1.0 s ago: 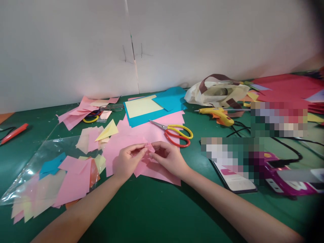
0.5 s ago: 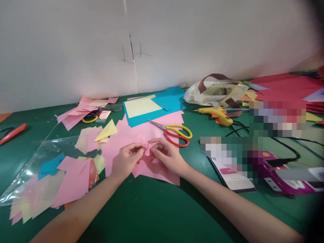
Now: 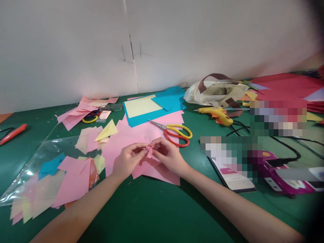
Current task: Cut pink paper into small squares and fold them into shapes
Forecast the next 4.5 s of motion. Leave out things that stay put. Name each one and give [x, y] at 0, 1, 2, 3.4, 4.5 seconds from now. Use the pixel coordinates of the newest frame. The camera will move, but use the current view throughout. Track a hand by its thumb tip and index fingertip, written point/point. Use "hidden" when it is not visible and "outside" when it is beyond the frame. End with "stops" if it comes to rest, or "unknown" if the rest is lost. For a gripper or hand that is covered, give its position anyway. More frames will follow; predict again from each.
left hand: [148, 150]/[149, 146] [149, 151]/[148, 151] [145, 150]/[143, 151] [147, 152]/[147, 144] [145, 153]/[151, 149]
right hand: [151, 150]/[151, 148] [152, 151]/[151, 150] [148, 155]/[148, 153] [151, 158]/[141, 156] [152, 156]/[147, 155]

